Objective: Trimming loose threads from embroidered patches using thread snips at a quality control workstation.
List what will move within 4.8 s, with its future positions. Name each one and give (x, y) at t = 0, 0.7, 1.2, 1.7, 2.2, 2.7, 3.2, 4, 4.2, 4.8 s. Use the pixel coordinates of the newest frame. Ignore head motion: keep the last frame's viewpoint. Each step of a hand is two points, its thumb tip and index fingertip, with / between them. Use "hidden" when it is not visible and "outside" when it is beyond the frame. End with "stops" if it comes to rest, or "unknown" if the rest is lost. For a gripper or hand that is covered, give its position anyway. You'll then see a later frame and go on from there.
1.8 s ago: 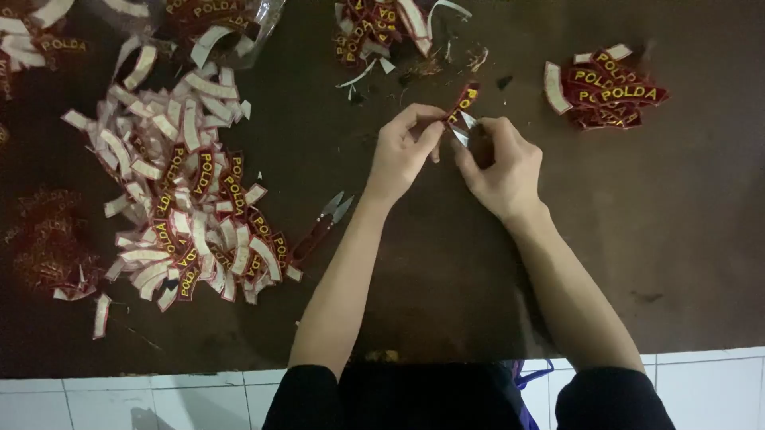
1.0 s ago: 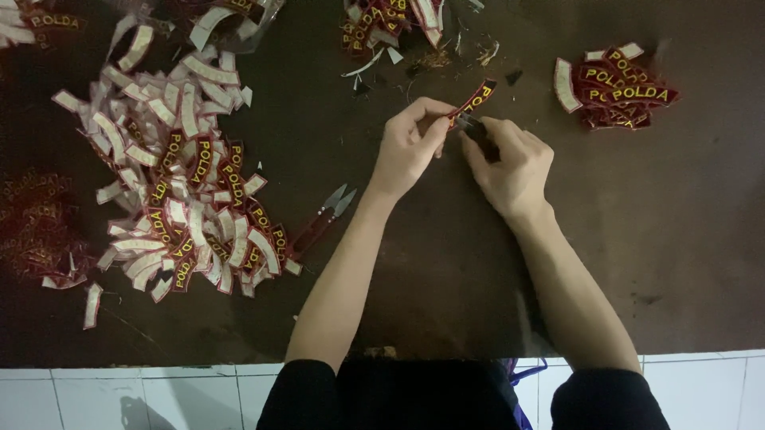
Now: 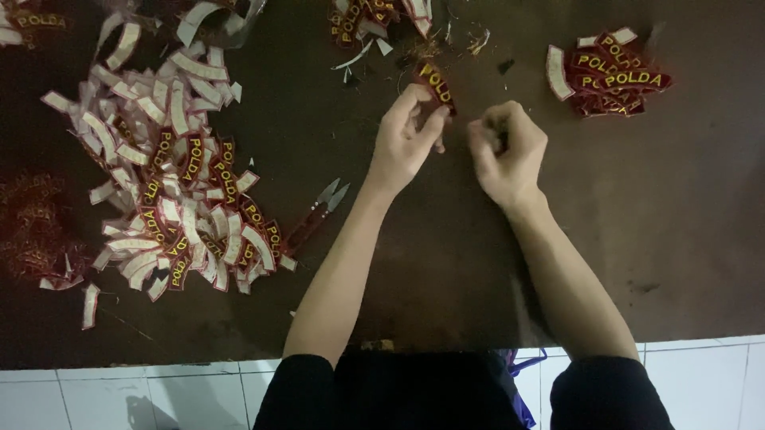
red POLDA embroidered patch: (439, 88) (450, 122) (456, 100) (460, 100) (459, 96) (457, 95) (455, 95) (462, 89) (458, 88) (464, 102)
dark-handled thread snips: (496, 136) (492, 144) (472, 119) (473, 121) (472, 125) (471, 123) (466, 123) (472, 118) stops
left hand: (444, 111)/(444, 113) (436, 101)/(437, 107) (430, 97)/(433, 93) (440, 103)/(442, 97) (435, 101)/(444, 95) (433, 102)/(444, 96) (434, 101)/(445, 96) (429, 99)/(443, 98) (431, 99)/(444, 93) (445, 110)/(454, 111)
right hand: (482, 123)/(484, 126) (481, 140)/(485, 146) (454, 127)/(476, 119) (456, 128)/(479, 121) (459, 130)/(468, 126) (456, 131)/(470, 125) (451, 129)/(470, 123) (456, 127)/(474, 115) stops

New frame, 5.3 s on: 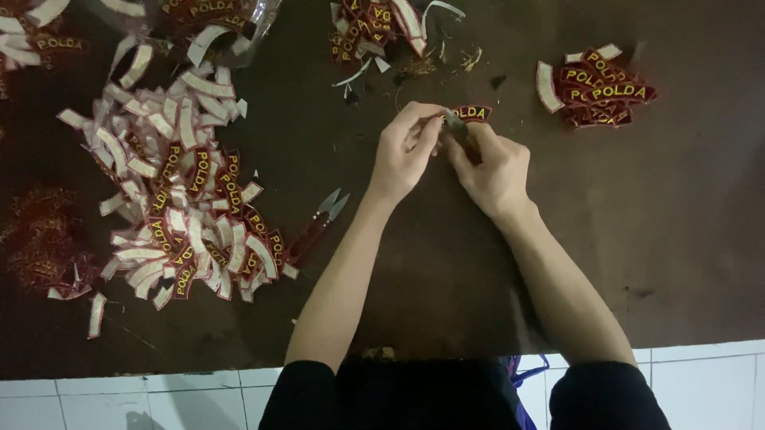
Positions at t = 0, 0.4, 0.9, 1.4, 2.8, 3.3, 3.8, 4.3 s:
red POLDA embroidered patch: (464, 113) (466, 117) (455, 121) (460, 131) (445, 118) (431, 108) (431, 111) (429, 116)
dark-handled thread snips: (463, 134) (515, 123) (492, 151) (480, 140) (461, 135) (466, 132) (468, 128) (464, 133)
left hand: (437, 118)/(448, 111) (435, 124)/(446, 118) (441, 122)/(449, 122) (455, 132)/(463, 130) (433, 122)/(443, 115) (428, 118)/(430, 115) (427, 118)/(436, 112) (429, 116)/(433, 119)
right hand: (450, 140)/(465, 138) (481, 119)/(487, 104) (474, 137)/(482, 129) (473, 136)/(475, 132) (444, 143)/(463, 135) (454, 137)/(469, 132) stops

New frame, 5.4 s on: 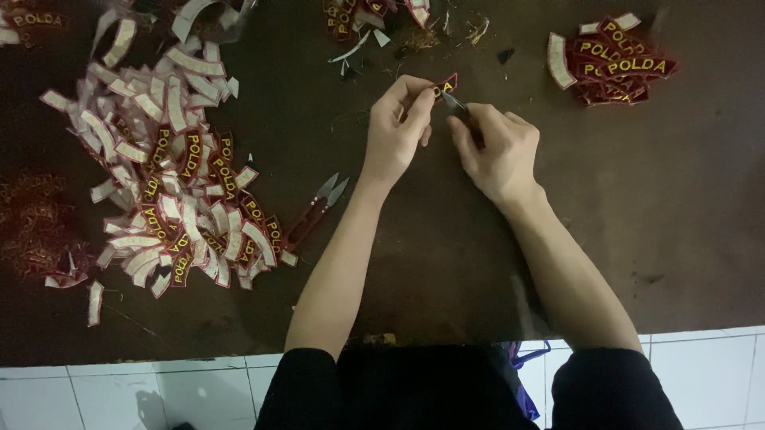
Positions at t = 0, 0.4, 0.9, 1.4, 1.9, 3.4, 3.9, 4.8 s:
red POLDA embroidered patch: (432, 96) (427, 94) (424, 94) (429, 98) (428, 99) (458, 84) (457, 101) (476, 96)
left hand: (430, 94)/(435, 103) (424, 91)/(440, 87) (431, 91)/(438, 96) (429, 96)/(442, 102) (429, 94)/(440, 102) (428, 87)/(444, 95) (445, 102)/(450, 113) (458, 110)/(465, 95)
right hand: (456, 118)/(467, 120) (460, 115)/(472, 110) (455, 123)/(471, 112) (452, 122)/(467, 107) (457, 117)/(464, 117) (456, 120)/(477, 114) (450, 119)/(477, 108) (473, 121)/(475, 113)

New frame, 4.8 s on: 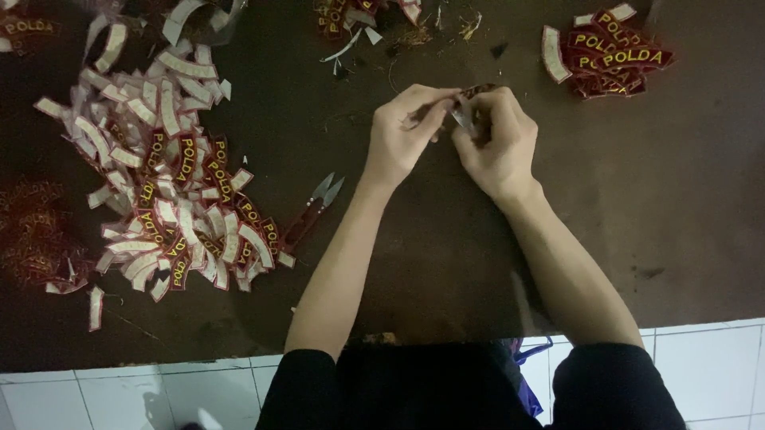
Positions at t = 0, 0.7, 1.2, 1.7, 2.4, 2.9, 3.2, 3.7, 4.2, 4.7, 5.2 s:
red POLDA embroidered patch: (469, 92) (457, 77) (454, 77) (455, 89) (454, 80) (456, 78) (455, 82) (457, 79) (456, 77) (462, 100) (458, 95)
dark-handled thread snips: (470, 121) (462, 112) (467, 107) (461, 108) (462, 109) (463, 107) (466, 107) (478, 129) (510, 110) (500, 113) (509, 111)
left hand: (451, 106)/(457, 91) (426, 90)/(438, 84) (432, 93)/(439, 93) (433, 103)/(440, 104) (431, 94)/(439, 101) (431, 97)/(440, 98) (431, 96)/(443, 97) (446, 106)/(455, 103) (434, 97)/(438, 98) (446, 104)/(442, 114) (445, 103)/(449, 108)
right hand: (466, 117)/(468, 110) (442, 110)/(461, 118) (449, 110)/(472, 106) (446, 115)/(468, 114) (449, 110)/(464, 112) (449, 107)/(468, 108) (454, 108)/(468, 107) (456, 109)/(464, 109) (499, 102)/(488, 121) (474, 102)/(475, 113) (483, 98)/(478, 106)

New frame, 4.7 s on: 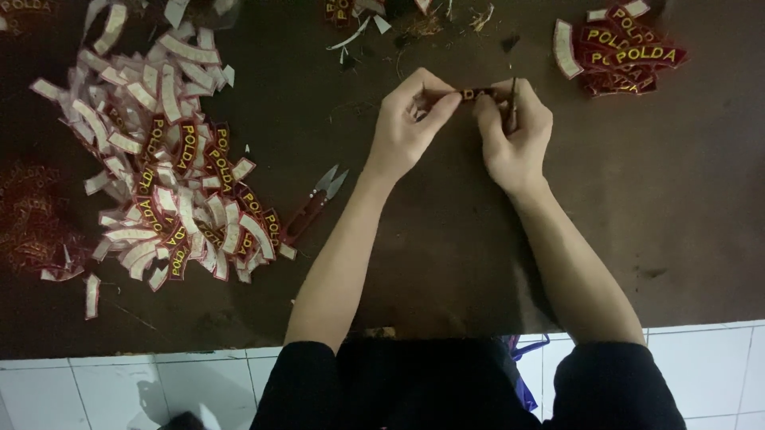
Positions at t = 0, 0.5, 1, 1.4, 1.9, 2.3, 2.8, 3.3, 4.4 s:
red POLDA embroidered patch: (473, 93) (469, 88) (447, 100) (458, 88) (459, 79) (455, 75) (455, 79) (455, 78) (459, 88)
dark-handled thread snips: (510, 107) (520, 106) (497, 116) (527, 97) (498, 112) (473, 99) (472, 100) (469, 107) (504, 104)
left hand: (457, 96)/(453, 107) (456, 96)/(460, 101) (455, 104)/(467, 99) (450, 96)/(458, 85) (443, 86)/(447, 94) (436, 79)/(441, 92) (437, 83)/(439, 99) stops
right hand: (484, 96)/(485, 108) (494, 92)/(489, 100) (475, 95)/(480, 93) (520, 84)/(518, 116) (479, 104)/(501, 78) (465, 110)/(483, 94) (463, 112)/(479, 97) (460, 110)/(465, 103) (483, 96)/(481, 92)

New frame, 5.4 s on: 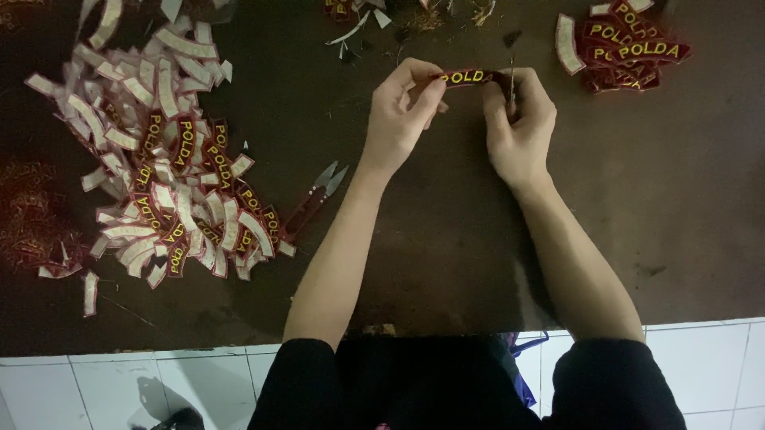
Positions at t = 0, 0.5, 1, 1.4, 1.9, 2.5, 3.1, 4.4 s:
red POLDA embroidered patch: (467, 76) (473, 88) (476, 95) (467, 75) (465, 78) (469, 90) (483, 92) (470, 82)
dark-handled thread snips: (512, 93) (493, 116) (492, 103) (479, 101) (474, 99) (507, 109) (507, 105) (474, 101)
left hand: (441, 84)/(447, 86) (461, 96)/(464, 98) (466, 104)/(469, 109) (441, 82)/(452, 76) (442, 83)/(452, 82) (458, 93)/(468, 89) (468, 104)/(483, 92) (447, 86)/(459, 87)
right hand: (492, 86)/(489, 91) (478, 98)/(480, 90) (479, 98)/(487, 97) (459, 105)/(482, 95) (457, 104)/(475, 96) (478, 100)/(484, 96) (490, 98)/(496, 100) (459, 101)/(471, 106)

